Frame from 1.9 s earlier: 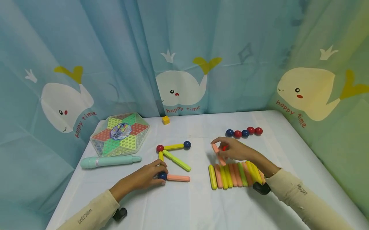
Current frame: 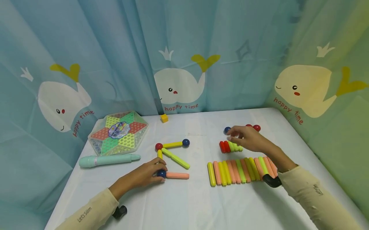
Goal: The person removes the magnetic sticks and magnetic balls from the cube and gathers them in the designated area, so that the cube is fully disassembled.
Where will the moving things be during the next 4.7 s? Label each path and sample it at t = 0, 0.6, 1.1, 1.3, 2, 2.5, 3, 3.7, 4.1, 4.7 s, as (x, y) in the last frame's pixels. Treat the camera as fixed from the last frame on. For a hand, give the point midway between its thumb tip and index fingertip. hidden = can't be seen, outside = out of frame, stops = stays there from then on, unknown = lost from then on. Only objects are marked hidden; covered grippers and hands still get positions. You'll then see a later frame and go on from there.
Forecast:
blue magnetic ball: (186, 143) (185, 142) (186, 142) (185, 142) (194, 140) (217, 126) (222, 127) (222, 129) stops
right hand: (235, 139) (190, 145) (189, 146) (189, 146) (198, 144) (221, 128) (227, 129) (226, 133) (226, 127) (194, 142)

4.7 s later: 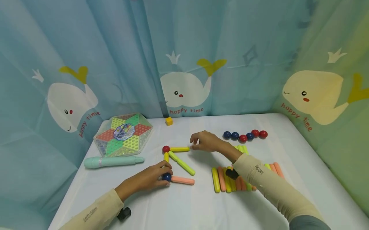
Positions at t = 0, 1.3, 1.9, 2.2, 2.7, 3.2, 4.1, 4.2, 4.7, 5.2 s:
long yellow magnetic stick: (180, 149) (177, 145) (208, 164) (212, 170) (213, 181) stops
long lime green magnetic stick: (186, 167) (186, 167) (186, 167) (186, 167) (186, 167) (186, 167) (187, 165) (188, 163) (207, 167) (205, 174)
right hand: (198, 145) (181, 147) (210, 155) (216, 162) (215, 171) (196, 162) (186, 160) (188, 158) (210, 160) (211, 166)

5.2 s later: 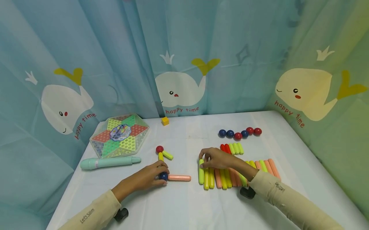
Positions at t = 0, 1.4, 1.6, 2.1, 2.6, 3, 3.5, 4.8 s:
long lime green magnetic stick: (201, 172) (195, 177) stops
short lime green magnetic stick: (168, 155) (166, 154) (166, 152) (171, 150) (188, 144) (223, 144) (249, 147) (245, 148)
right hand: (207, 164) (172, 155) (172, 154) (176, 152) (194, 146) (227, 144) (253, 148) (249, 144)

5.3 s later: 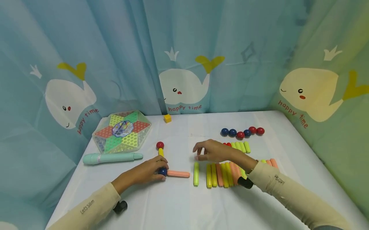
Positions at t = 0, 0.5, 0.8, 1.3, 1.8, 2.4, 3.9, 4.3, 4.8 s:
long pink magnetic stick: (179, 174) (172, 172) (172, 172) (181, 170) (237, 154) (287, 167) (282, 171) stops
red magnetic ball: (160, 146) (159, 144) (159, 144) (159, 144) (159, 144) (159, 144) (160, 145) (162, 144) (181, 154)
blue magnetic ball: (163, 172) (161, 170) (161, 169) (162, 169) (162, 169) (162, 169) (159, 171) (159, 169) (156, 165)
long yellow magnetic stick: (161, 153) (160, 152) (160, 152) (160, 152) (160, 151) (160, 152) (160, 156) (161, 156) (169, 159)
left hand: (174, 175) (172, 171) (172, 172) (172, 172) (172, 173) (172, 173) (171, 172) (172, 165) (172, 161)
right hand: (203, 157) (180, 175) (180, 175) (187, 172) (239, 152) (289, 162) (195, 138) (187, 143) (188, 150)

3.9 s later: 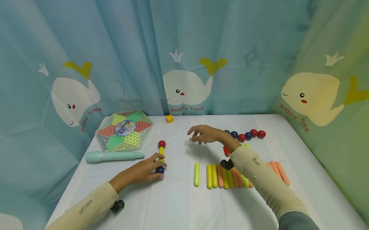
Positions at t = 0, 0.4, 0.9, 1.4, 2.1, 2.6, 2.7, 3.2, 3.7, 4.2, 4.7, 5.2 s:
red magnetic ball: (161, 144) (163, 143) (182, 153) (181, 153) (189, 149) (241, 131) (255, 130) (276, 131) (271, 132) stops
blue magnetic ball: (160, 170) (161, 168) (157, 164) stops
long yellow magnetic stick: (161, 155) (162, 156) (170, 159) (169, 158) (169, 160) stops
left hand: (172, 171) (173, 165) (173, 160) (171, 161) stops
right hand: (196, 138) (188, 143) (189, 150) (185, 157) (194, 152) (243, 134) (256, 132) (281, 133) (277, 136) stops

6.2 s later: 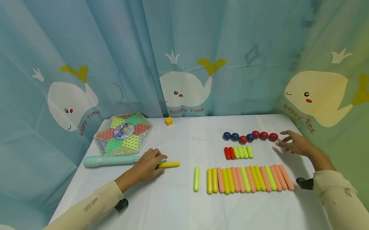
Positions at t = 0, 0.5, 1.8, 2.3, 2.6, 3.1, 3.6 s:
blue magnetic ball: (157, 166) (160, 161) (176, 154) (189, 160) (213, 143) (247, 143) (253, 142)
long yellow magnetic stick: (169, 165) (164, 176) (163, 169) (175, 175) (176, 182) (193, 178) (199, 180)
left hand: (173, 165) (171, 168) (180, 160) (192, 170) (190, 174) (201, 169) (208, 172)
right hand: (286, 139) (271, 134) (184, 156) (195, 162) (218, 147) (253, 144) (259, 143)

